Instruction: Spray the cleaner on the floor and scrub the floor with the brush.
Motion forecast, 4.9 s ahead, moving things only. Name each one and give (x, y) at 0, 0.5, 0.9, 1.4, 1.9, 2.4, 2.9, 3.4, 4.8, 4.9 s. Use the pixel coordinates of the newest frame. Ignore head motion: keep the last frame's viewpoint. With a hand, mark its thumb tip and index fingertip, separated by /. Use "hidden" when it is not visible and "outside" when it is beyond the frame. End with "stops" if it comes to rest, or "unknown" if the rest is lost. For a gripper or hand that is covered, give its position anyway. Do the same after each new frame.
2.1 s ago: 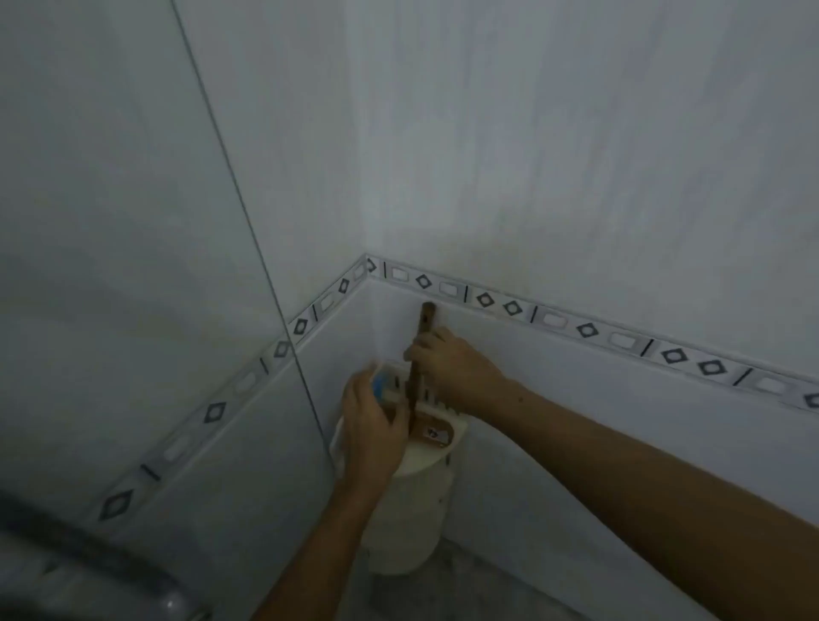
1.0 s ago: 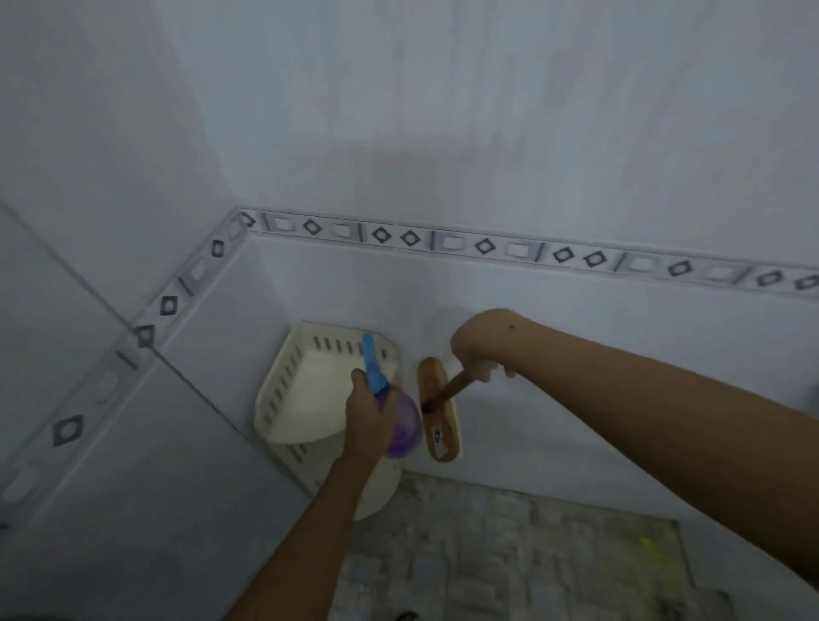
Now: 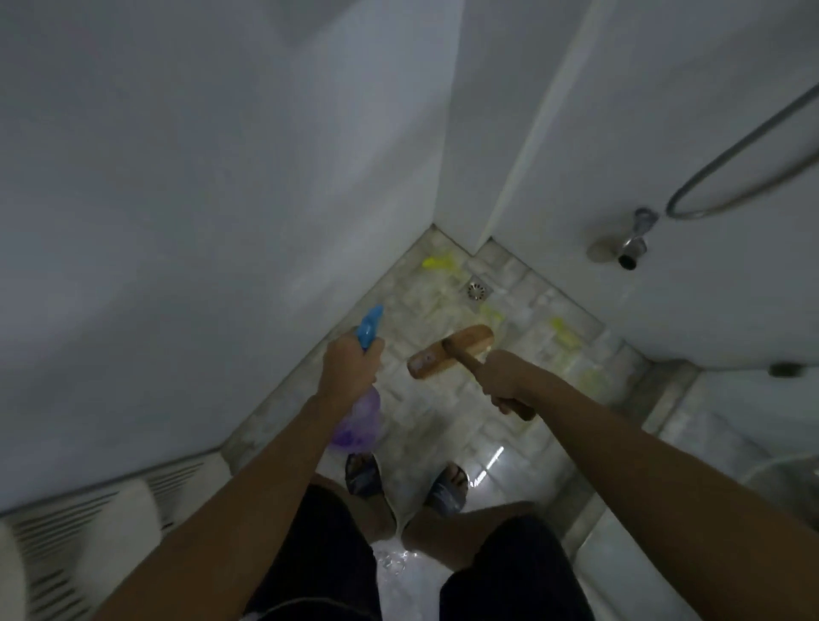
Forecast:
wooden scrub brush: (461, 356) (430, 349) (431, 347) (433, 317) (436, 334) (433, 350) (436, 335) (477, 371) (477, 329) (459, 342)
purple spray bottle with blue nozzle: (360, 394) (372, 371) (388, 354) (374, 353) (375, 347) (378, 347) (384, 354) (411, 362) (399, 351) (396, 352)
left hand: (378, 340)/(373, 358) (398, 337)/(389, 345) (416, 322)/(404, 329) (404, 323)/(393, 324) (404, 313)/(395, 319) (404, 311)/(393, 315) (417, 323)/(404, 327) (449, 346)/(436, 347) (432, 327)/(422, 332) (429, 327)/(419, 331)
right hand: (488, 377)/(489, 386) (438, 363)/(439, 367) (433, 357)/(440, 358) (433, 327)/(441, 332) (439, 345)/(443, 353) (436, 368)/(437, 378) (434, 339)/(431, 349) (473, 379)/(468, 386) (474, 336)/(469, 343) (459, 350)/(453, 360)

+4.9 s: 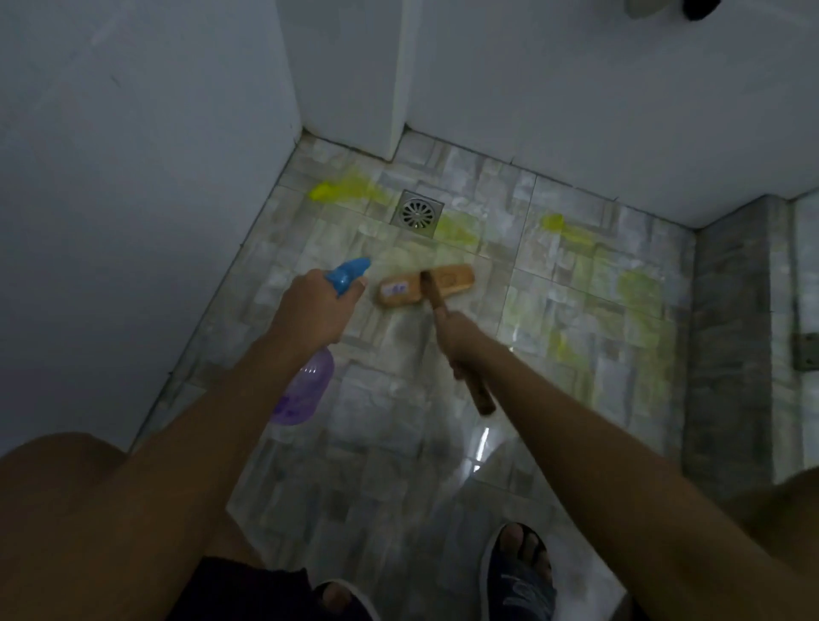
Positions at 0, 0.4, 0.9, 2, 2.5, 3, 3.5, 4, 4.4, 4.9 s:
wooden scrub brush: (433, 294) (489, 257) (464, 314) (410, 306) (476, 285) (423, 304) (380, 290) stops
purple spray bottle with blue nozzle: (314, 359) (313, 348) (308, 350) (291, 361) (302, 348) (277, 354) (267, 369) (272, 332) (280, 323) (284, 315)
left hand: (366, 275)/(347, 297) (357, 268)/(342, 294) (349, 273)/(335, 295) (333, 271)/(311, 287) (343, 254)/(329, 282) (309, 258)/(298, 283) (309, 284)/(294, 305) (281, 237)/(274, 265) (284, 213)/(284, 258) (301, 213)/(296, 257)
right hand: (438, 308)/(436, 332) (488, 276)/(484, 289) (473, 329)/(477, 353) (415, 319)/(422, 339) (481, 303)/(480, 322) (436, 316)/(444, 337) (386, 305)/(395, 323) stops

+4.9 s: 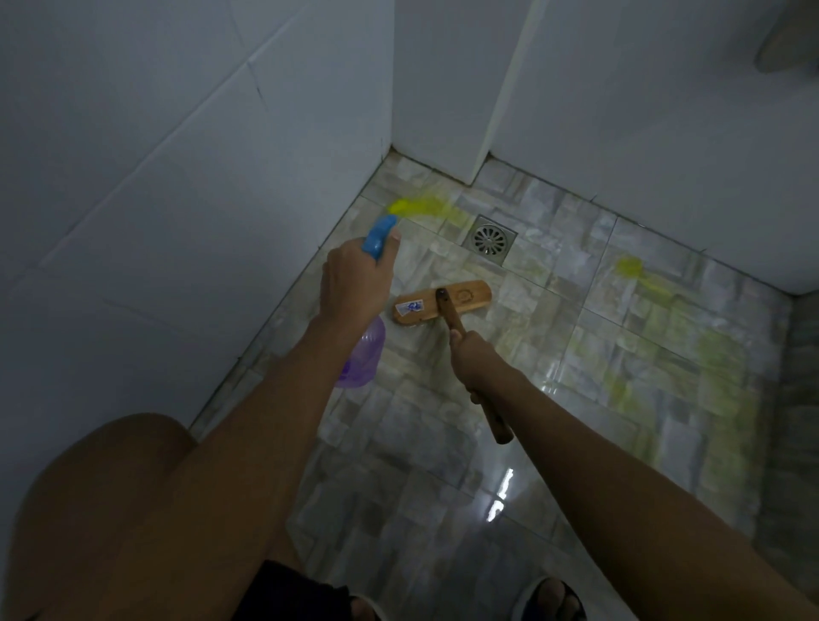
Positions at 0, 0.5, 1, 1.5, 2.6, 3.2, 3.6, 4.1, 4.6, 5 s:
wooden scrub brush: (449, 312) (448, 309) (450, 272) (430, 234) (400, 224) (391, 217) (444, 207) (440, 242) (496, 313) (488, 339)
purple spray bottle with blue nozzle: (363, 323) (363, 318) (326, 309) (318, 308) (316, 308) (315, 310) (315, 309) (315, 309) (321, 345) (314, 381)
left hand: (397, 228)/(384, 269) (385, 223)/(378, 260) (331, 248)/(330, 269) (325, 257)/(325, 275) (316, 255)/(316, 274) (311, 255)/(313, 272) (314, 256)/(316, 277) (313, 253)/(315, 275) (350, 288)/(341, 308) (372, 332)/(361, 312)
right hand: (452, 328)/(457, 349) (452, 325)/(457, 346) (451, 282)/(453, 302) (441, 249)/(443, 269) (410, 235)/(417, 256) (398, 228)/(405, 247) (450, 221)/(456, 239) (448, 256)/(457, 280) (505, 329)/(512, 355) (497, 356)/(505, 378)

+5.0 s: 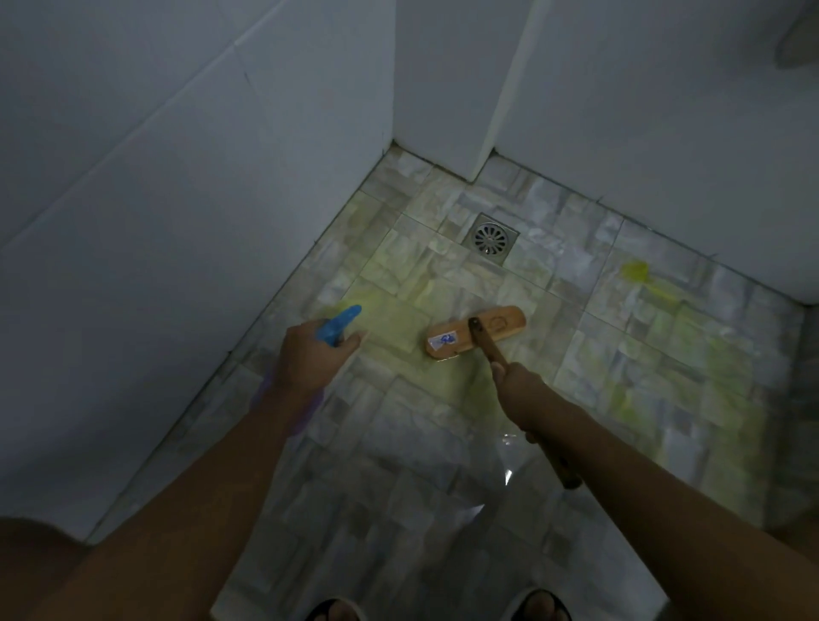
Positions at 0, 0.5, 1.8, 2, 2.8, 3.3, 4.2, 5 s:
wooden scrub brush: (484, 341) (403, 303) (423, 252) (403, 200) (344, 277) (392, 358) (321, 329) (456, 330)
purple spray bottle with blue nozzle: (302, 379) (258, 369) (250, 368) (248, 370) (250, 373) (238, 461) (260, 450) (283, 332)
left hand: (364, 330)/(353, 309) (266, 302)/(265, 327) (257, 299)/(259, 327) (256, 302)/(260, 329) (246, 309)/(250, 320) (245, 380)/(240, 394) (270, 370)/(258, 386) (310, 268)/(300, 297)
right hand: (493, 359)/(500, 382) (412, 318)/(421, 336) (433, 266)/(441, 288) (405, 225)/(407, 232) (356, 293)/(368, 309) (410, 372)/(413, 377) (340, 352)/(349, 360) (463, 350)/(471, 371)

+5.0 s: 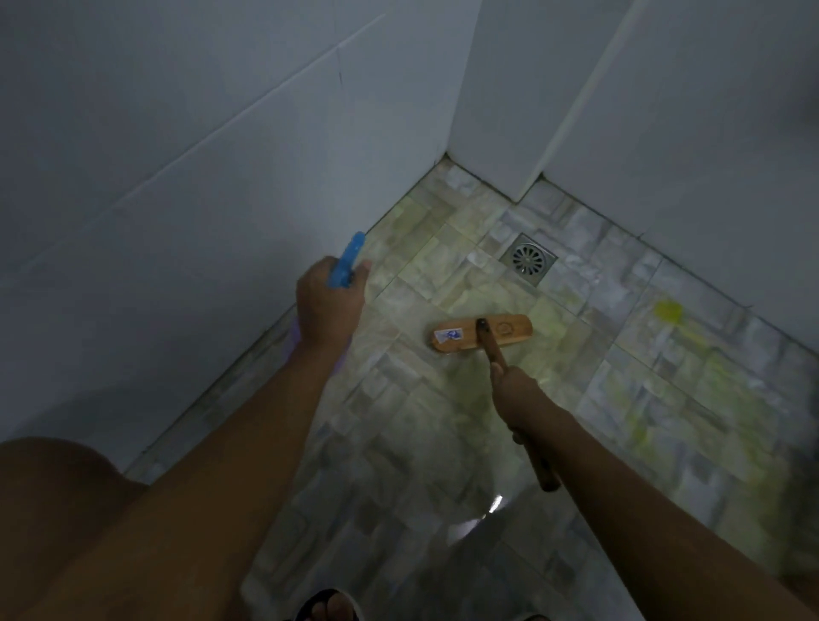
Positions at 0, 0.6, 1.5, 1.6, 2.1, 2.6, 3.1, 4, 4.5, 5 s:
wooden scrub brush: (488, 342) (446, 202) (448, 297) (492, 324) (564, 453) (573, 406) (667, 563) outside outside (783, 533)
purple spray bottle with blue nozzle: (328, 318) (325, 298) (341, 313) (365, 325) (451, 362) (459, 371) (549, 434) (633, 495) (651, 509) (639, 404)
left hand: (363, 261)/(348, 287) (331, 249)/(330, 267) (359, 268)/(355, 287) (392, 279)/(384, 299) (512, 341)/(494, 349) (522, 345)/(492, 359) (638, 453)/(589, 446) (725, 570)/(677, 543) (751, 586)/(696, 558) (708, 401)/(666, 402)
right hand: (493, 361)/(497, 384) (443, 217)/(448, 232) (454, 316)/(460, 337) (498, 344)/(499, 368) (564, 470)/(550, 496) (570, 419)/(554, 438) (662, 582)/(624, 595) outside outside (779, 548)/(751, 564)

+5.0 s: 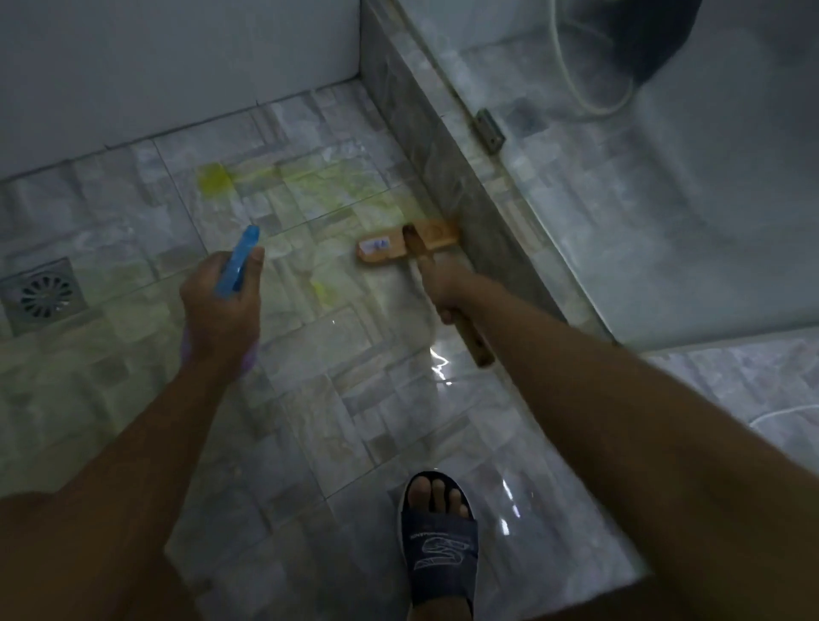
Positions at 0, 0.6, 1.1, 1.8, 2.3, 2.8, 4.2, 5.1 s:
wooden scrub brush: (416, 248) (408, 269) (408, 310) (406, 280) (385, 211) (411, 229) (310, 167) (169, 182)
purple spray bottle with blue nozzle: (224, 318) (206, 318) (202, 320) (206, 319) (238, 294) (227, 261) (165, 289) (40, 280)
left hand: (251, 250)/(243, 284) (212, 242)/(218, 280) (216, 248)/(218, 285) (237, 245)/(231, 279) (290, 229)/(269, 258) (297, 206)/(273, 242) (200, 228)/(174, 248) outside/(19, 240)
right hand: (426, 260)/(428, 290) (418, 280)/(423, 312) (418, 325)/(431, 357) (412, 288)/(423, 321) (398, 234)/(397, 242) (429, 244)/(433, 264) (328, 176)/(348, 199) (188, 202)/(203, 225)

